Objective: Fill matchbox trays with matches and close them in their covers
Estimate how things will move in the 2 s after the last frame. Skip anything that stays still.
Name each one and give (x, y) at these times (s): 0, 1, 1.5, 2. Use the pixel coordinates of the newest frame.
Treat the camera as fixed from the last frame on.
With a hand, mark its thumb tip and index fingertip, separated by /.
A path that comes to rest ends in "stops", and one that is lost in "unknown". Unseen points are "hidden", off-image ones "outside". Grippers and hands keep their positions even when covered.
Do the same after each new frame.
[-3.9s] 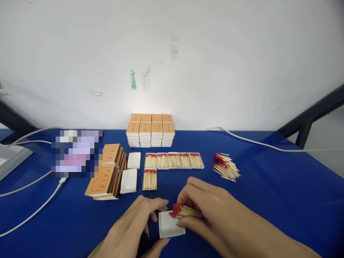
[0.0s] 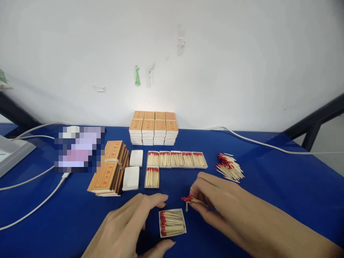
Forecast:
single red-tipped match: (187, 206) (187, 211) (196, 217) (194, 212)
left hand: (164, 229)/(165, 200) (167, 230)/(168, 206) stops
right hand: (195, 204)/(194, 211) (191, 195)/(188, 198) (196, 205)/(197, 215) (198, 213)/(196, 223)

